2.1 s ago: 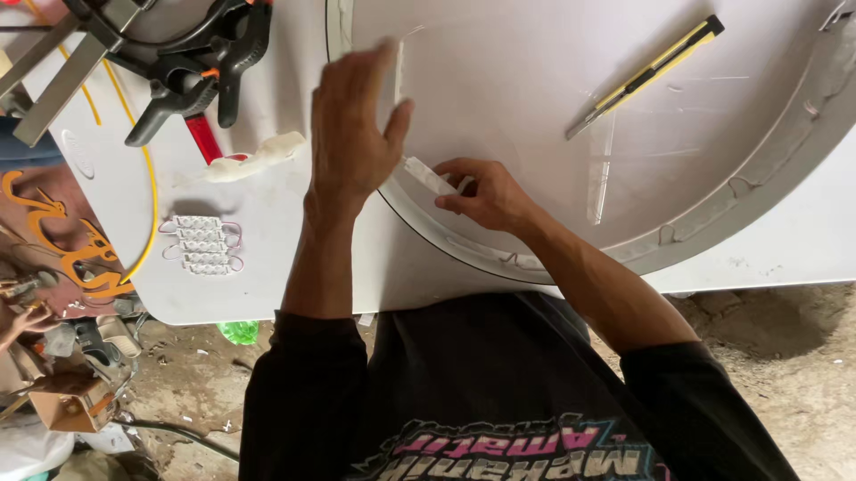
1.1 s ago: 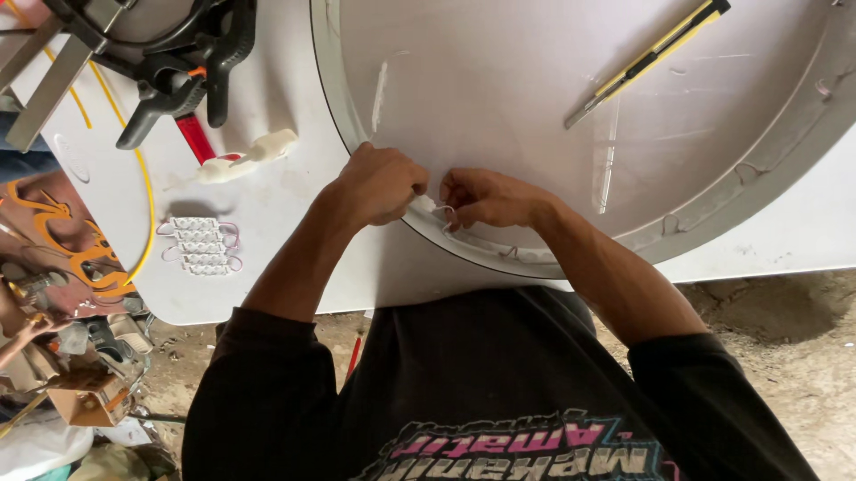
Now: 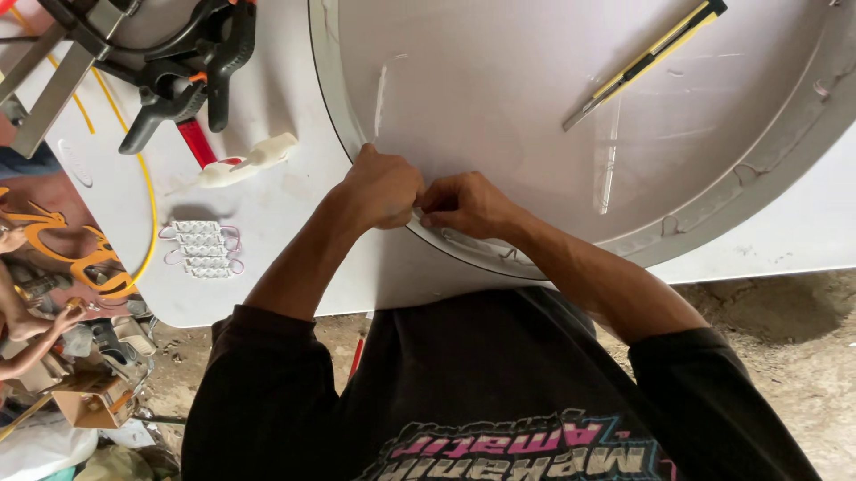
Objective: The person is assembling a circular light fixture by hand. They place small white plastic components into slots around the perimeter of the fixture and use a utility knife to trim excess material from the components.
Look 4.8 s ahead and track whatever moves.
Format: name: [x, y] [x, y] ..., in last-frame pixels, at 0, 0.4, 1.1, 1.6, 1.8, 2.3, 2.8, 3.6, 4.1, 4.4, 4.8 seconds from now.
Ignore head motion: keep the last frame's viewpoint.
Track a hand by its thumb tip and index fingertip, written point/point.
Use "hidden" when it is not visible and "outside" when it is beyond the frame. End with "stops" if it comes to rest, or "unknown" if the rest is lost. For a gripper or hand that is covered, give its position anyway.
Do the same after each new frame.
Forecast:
round metal-rimmed light fixture: [583, 107] [583, 107] [583, 107] [583, 107] [583, 107] [589, 104] [572, 68] [574, 69] [527, 78] [531, 84] [531, 84]
white LED module: [380, 102] [380, 102] [380, 102] [380, 102] [380, 102] [380, 102] [380, 102] [380, 102] [393, 229] [410, 212] [404, 239]
left hand: [399, 207]/[404, 211] [389, 190]/[416, 159] [397, 212]/[413, 197] [402, 206]/[412, 204] [400, 204]/[409, 204] [406, 195]/[400, 194] [462, 208]/[454, 206] [426, 213]/[411, 204] [450, 242]/[417, 209] [421, 202]/[431, 154] [406, 178]/[410, 182]
right hand: [424, 221]/[422, 209] [422, 217]/[418, 207] [423, 214]/[422, 209] [424, 213]/[422, 210] [426, 217]/[425, 212] [423, 247]/[423, 211] [487, 241]/[468, 208] [427, 178]/[424, 151] [435, 203]/[426, 178] [448, 194]/[435, 183] [466, 234]/[462, 223]

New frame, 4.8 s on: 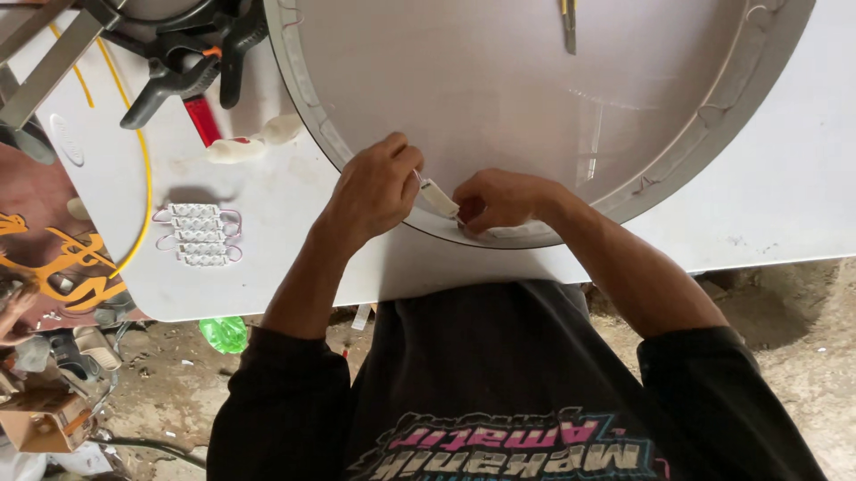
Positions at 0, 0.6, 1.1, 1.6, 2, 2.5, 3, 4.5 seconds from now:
white LED module: [439, 199] [439, 201] [435, 203] [430, 218] [426, 219] [427, 218] hidden hidden
left hand: [412, 172]/[415, 177] [407, 197]/[402, 199] [412, 200]/[406, 206] [408, 207]/[407, 211] [409, 207]/[410, 204] [414, 248]/[429, 197] [432, 237]/[435, 219] [446, 229]/[453, 209]
right hand: [467, 232]/[462, 221] [476, 220]/[481, 210] [462, 206]/[454, 199] [453, 226]/[441, 217] [453, 228]/[436, 218] [451, 226]/[436, 217] [454, 224]/[442, 221] [462, 180]/[460, 162]

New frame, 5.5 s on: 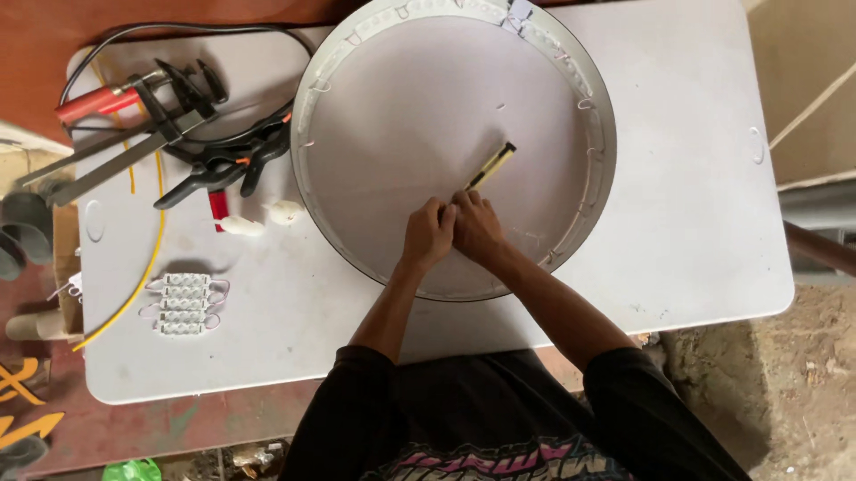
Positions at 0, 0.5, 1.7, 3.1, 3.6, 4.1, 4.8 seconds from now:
round metal-rimmed light fixture: [453, 144] [453, 144] [443, 147] [408, 148] [400, 142] [406, 144] [425, 146]
yellow and black utility knife: [487, 170] [460, 213] [427, 258] [337, 239] [401, 244] [410, 231] [503, 258]
left hand: [452, 206]/[447, 215] [418, 239]/[423, 248] [391, 289]/[350, 267] [396, 300]/[339, 252] [355, 262]/[309, 218] [403, 289]/[333, 255] [376, 274]/[316, 238]
right hand: [452, 224]/[452, 217] [465, 213]/[463, 207] [422, 260]/[425, 267] [347, 243]/[345, 236] [395, 246]/[399, 227] [409, 243]/[413, 220] [447, 286]/[448, 259]

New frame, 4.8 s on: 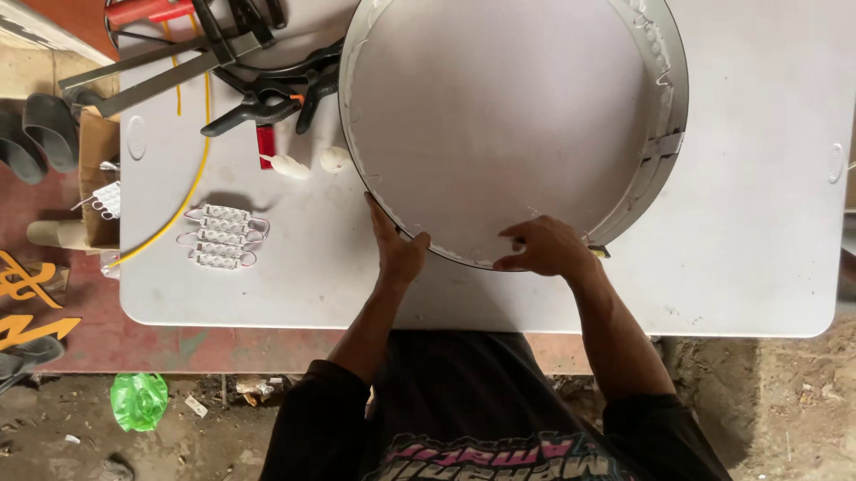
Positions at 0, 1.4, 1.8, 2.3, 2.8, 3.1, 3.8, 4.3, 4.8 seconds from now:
round metal-rimmed light fixture: [512, 112] [545, 112] [514, 116] [524, 124] [550, 125] [556, 124] [551, 113] stops
yellow and black utility knife: [578, 246] [498, 210] [492, 243] [486, 255] [478, 250] [464, 238] [448, 208] [462, 204] [459, 203]
left hand: [422, 239]/[366, 192] [472, 252]/[413, 213] [417, 232]/[366, 187] [419, 228]/[369, 183] [423, 216]/[381, 165] [415, 192]/[384, 140] [471, 251]/[414, 220] [421, 223]/[385, 176] [433, 221]/[394, 198]
right hand: [498, 263]/[500, 235] [475, 229]/[476, 211] [477, 261]/[472, 244] [469, 261]/[469, 250] [461, 259]/[459, 247] [449, 243]/[447, 233] [430, 213]/[434, 213] [442, 208]/[448, 214] [445, 210]/[443, 214]

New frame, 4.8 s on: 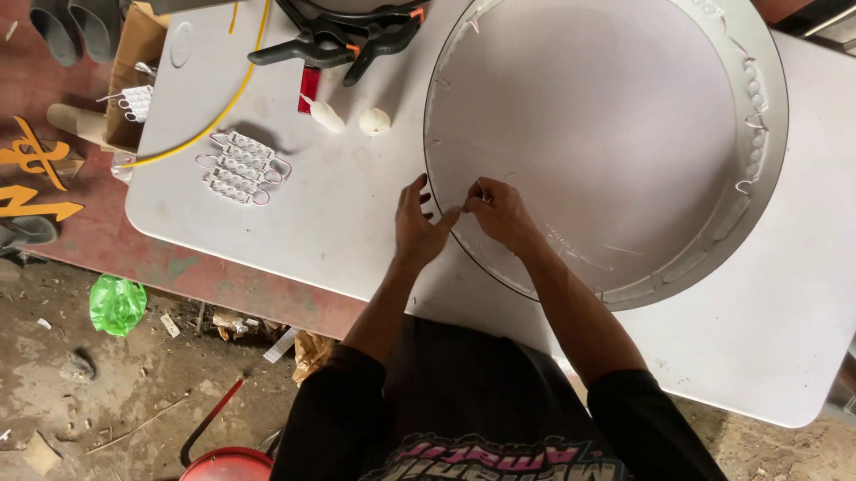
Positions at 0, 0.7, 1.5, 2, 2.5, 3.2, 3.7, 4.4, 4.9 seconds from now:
round metal-rimmed light fixture: [605, 136] [587, 129] [589, 125] [585, 136] stops
yellow and black utility knife: [487, 199] [499, 218] [483, 212] [482, 210] [492, 211] [493, 204] [497, 189] stops
left hand: [456, 210]/[424, 176] [425, 185]/[402, 142] [430, 192]/[403, 157] [438, 208]/[443, 185] [440, 208]/[432, 211] [446, 209]/[441, 215] [441, 199]/[440, 198] [441, 208]/[436, 205] [446, 195]/[443, 201]
right hand: [471, 203]/[468, 206] [480, 205]/[475, 211] [463, 199]/[454, 201] [465, 202]/[456, 206] [470, 204]/[466, 203] [465, 194]/[469, 178] [450, 218]/[439, 199] [459, 220]/[451, 215] [457, 221]/[453, 209]

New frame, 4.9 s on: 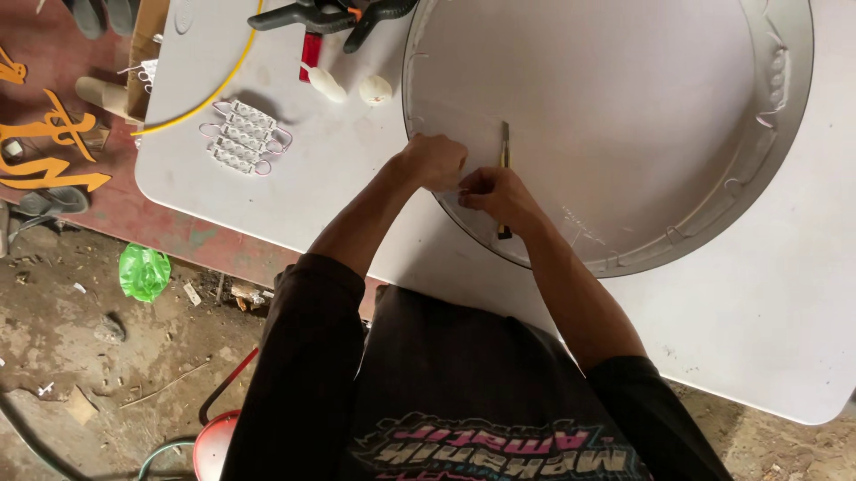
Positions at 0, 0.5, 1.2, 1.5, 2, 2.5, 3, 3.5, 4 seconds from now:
left hand: [454, 171]/[451, 179] [447, 180]/[460, 172] [442, 171]/[447, 174] [438, 168]/[447, 169] [445, 178]/[456, 176] [438, 178]/[452, 176] [445, 178]/[449, 174] [437, 187]/[441, 188] [424, 191]/[423, 193]
right hand: [463, 199]/[461, 186] [465, 186]/[460, 182] [466, 183]/[459, 185] [467, 190]/[461, 193] [463, 186]/[458, 184] [466, 186]/[465, 182] [468, 181]/[469, 176] [459, 193]/[455, 190] [445, 200]/[442, 195]

